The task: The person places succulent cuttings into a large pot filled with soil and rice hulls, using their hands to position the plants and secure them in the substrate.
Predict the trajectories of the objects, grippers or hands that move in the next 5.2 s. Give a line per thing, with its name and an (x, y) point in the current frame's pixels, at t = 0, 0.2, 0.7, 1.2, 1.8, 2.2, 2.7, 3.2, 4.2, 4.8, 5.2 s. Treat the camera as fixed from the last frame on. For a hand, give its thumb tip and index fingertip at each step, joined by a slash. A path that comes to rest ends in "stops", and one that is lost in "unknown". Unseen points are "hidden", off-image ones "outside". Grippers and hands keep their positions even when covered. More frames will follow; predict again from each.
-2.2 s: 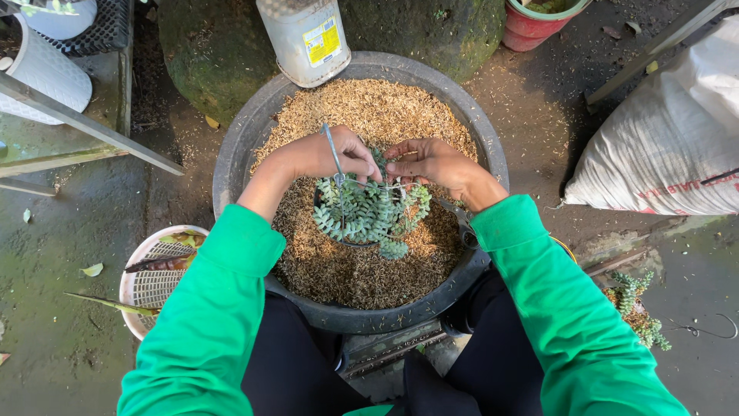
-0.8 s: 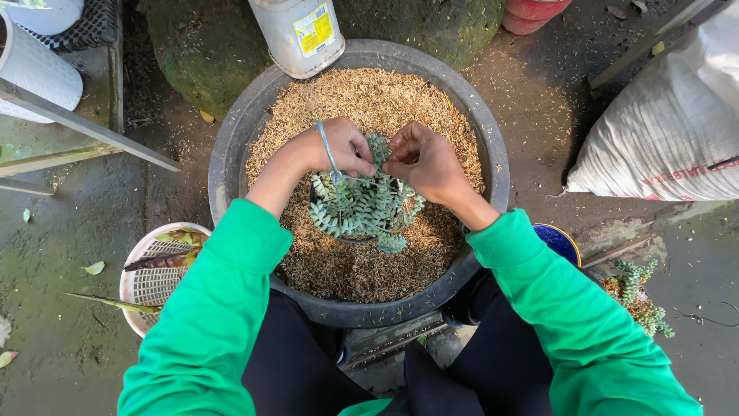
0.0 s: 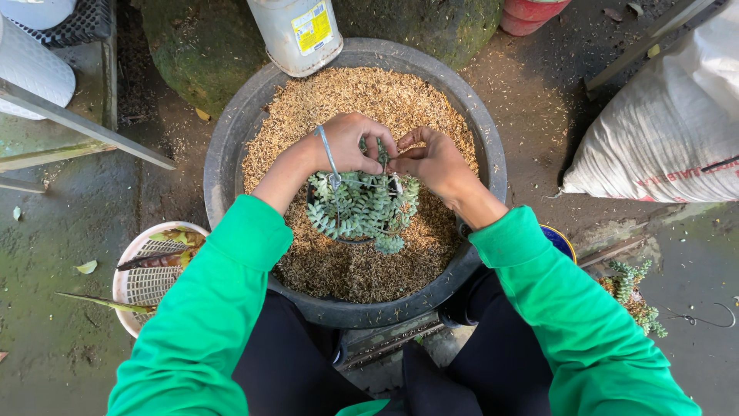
succulent cutting: (379, 153) (379, 154) (381, 161) (379, 158) (372, 156) (368, 153) (368, 150) (367, 150) (369, 145) (373, 139) (378, 139)
left hand: (383, 168)/(395, 156) (382, 170)/(390, 159) (382, 177)/(390, 171) (378, 172)/(386, 170) (373, 167)/(380, 165) (368, 154)/(376, 162) (372, 157)/(376, 161) (368, 158)/(376, 162) (359, 152)/(359, 149) (372, 155)/(362, 158) (390, 168)/(367, 170)
right hand: (390, 168)/(393, 151) (394, 165)/(392, 152) (398, 172)/(390, 155) (391, 176)/(385, 154) (382, 168)/(374, 136) (380, 166)/(371, 132) (382, 162)/(374, 133) (379, 166)/(371, 136) (381, 163)/(376, 133) (387, 160)/(383, 123) (386, 159)/(386, 121)

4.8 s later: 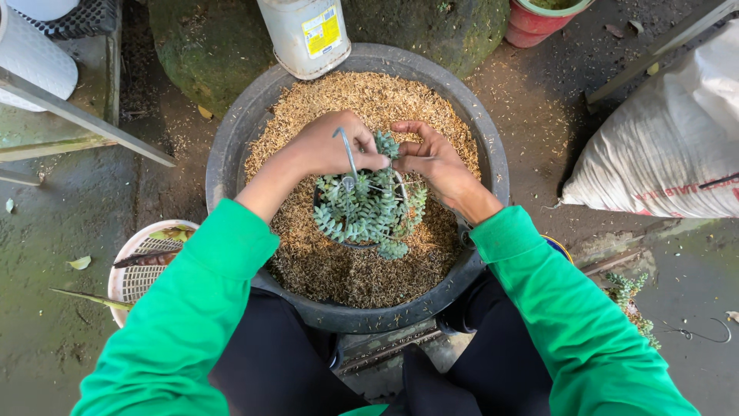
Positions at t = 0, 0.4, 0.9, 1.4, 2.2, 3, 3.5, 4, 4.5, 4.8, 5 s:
left hand: (384, 164)/(374, 166) (402, 177)/(378, 178) (399, 176)/(383, 179) (391, 177)/(383, 179) (383, 147)/(375, 149) (342, 134)/(345, 132) (341, 147)/(351, 134) (330, 172)/(351, 145) (335, 168)/(347, 145) (303, 198)/(311, 179) (318, 242)/(322, 209)
right hand: (396, 168)/(393, 131) (396, 167)/(396, 130) (400, 164)/(395, 129) (407, 158)/(390, 133) (413, 132)/(393, 123) (391, 112)/(381, 131) (384, 145)/(364, 137) (379, 149)/(363, 136) (386, 144)/(372, 136) (442, 171)/(440, 158) (441, 238)/(429, 224)

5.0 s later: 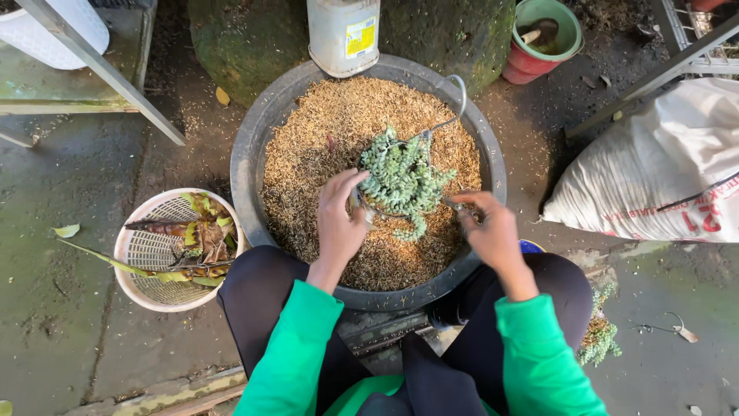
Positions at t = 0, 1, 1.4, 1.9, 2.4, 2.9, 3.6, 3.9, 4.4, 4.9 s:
left hand: (355, 205)/(365, 173) (359, 204)/(352, 177) (420, 215)/(397, 202) (409, 191)/(393, 187) (411, 186)/(398, 182) (406, 185)/(394, 180) (402, 189)/(395, 188) (404, 181)/(404, 179) (418, 188)/(403, 170) (367, 203)/(372, 179)
right hand: (462, 213)/(454, 199) (432, 187)/(421, 160) (448, 181)/(442, 161) (442, 177)/(439, 166) (462, 163)/(453, 159) (446, 182)/(445, 176) (446, 172)/(445, 164) (450, 181)/(447, 168) (416, 182)/(410, 160) (421, 173)/(410, 152)

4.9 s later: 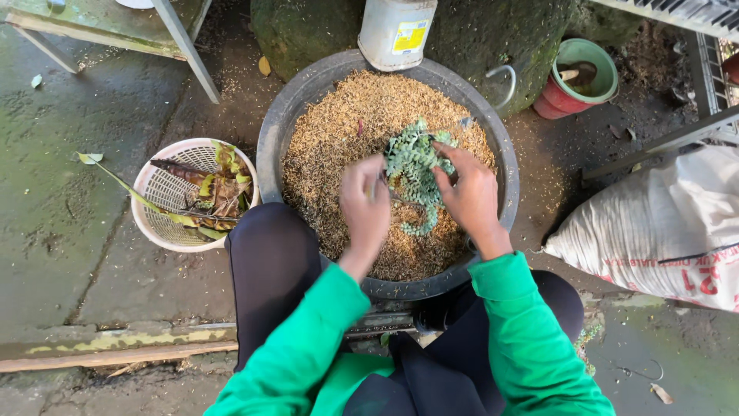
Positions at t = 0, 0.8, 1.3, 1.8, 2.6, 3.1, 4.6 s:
trailing succulent in a hanging pot with wire hook: (418, 164) (431, 170) (437, 171) (435, 172) (436, 170) (422, 170) (421, 171)
left hand: (384, 184)/(394, 161) (404, 149)/(415, 135) (393, 160)/(406, 147) (395, 166)/(410, 156) (382, 171)/(391, 177) (374, 190)/(382, 177) (385, 142)/(371, 133)
right hand: (440, 167)/(435, 144) (481, 196)/(478, 179) (491, 192)/(485, 179) (478, 175)/(469, 186) (485, 166)/(472, 169) (460, 182)/(452, 172) (489, 175)/(483, 164)

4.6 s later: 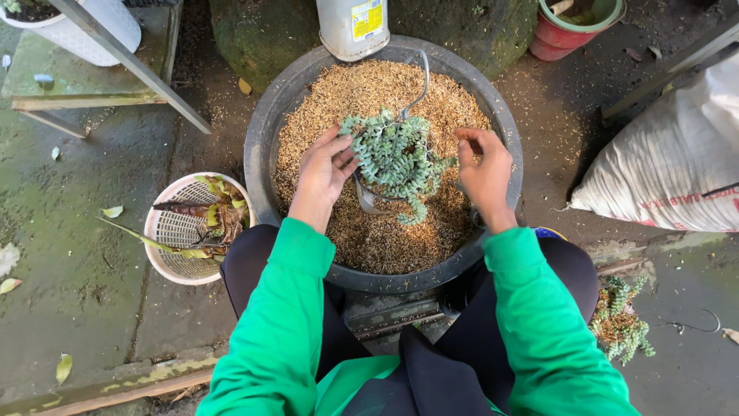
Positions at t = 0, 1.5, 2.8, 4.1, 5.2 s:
left hand: (348, 136)/(337, 130) (344, 184)/(346, 183) (396, 214)/(396, 202) (350, 164)/(350, 144) (375, 141)/(375, 124)
right hand: (463, 145)/(454, 134) (380, 177)/(364, 160) (428, 179)/(440, 172) (413, 130)/(414, 127) (408, 119)/(407, 119)

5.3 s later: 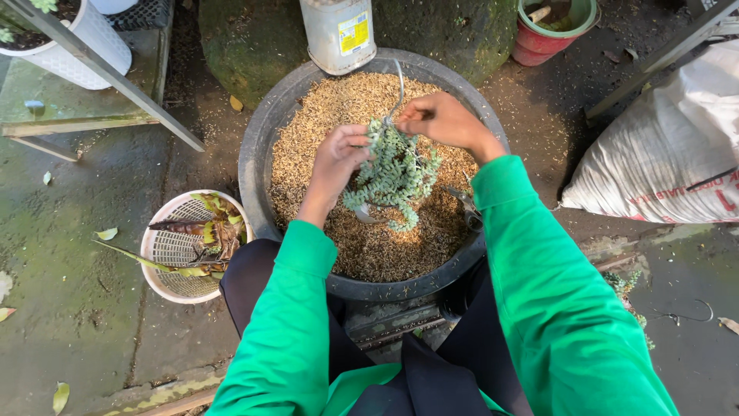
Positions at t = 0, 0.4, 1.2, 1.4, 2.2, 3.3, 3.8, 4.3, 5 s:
left hand: (367, 153)/(365, 132) (356, 152)/(356, 133) (361, 216)/(365, 200) (356, 159)/(362, 145) (350, 162)/(358, 147) (388, 220)/(393, 204) (395, 224)/(394, 214) (412, 213)/(397, 210) (404, 206)/(392, 205)
right hand: (400, 128)/(399, 129) (461, 119)/(455, 118) (465, 178)/(471, 166) (429, 131)/(433, 133) (414, 147)/(412, 144) (442, 130)/(438, 130) (429, 178)/(442, 165) (432, 226)/(427, 219) (422, 205)/(417, 193)

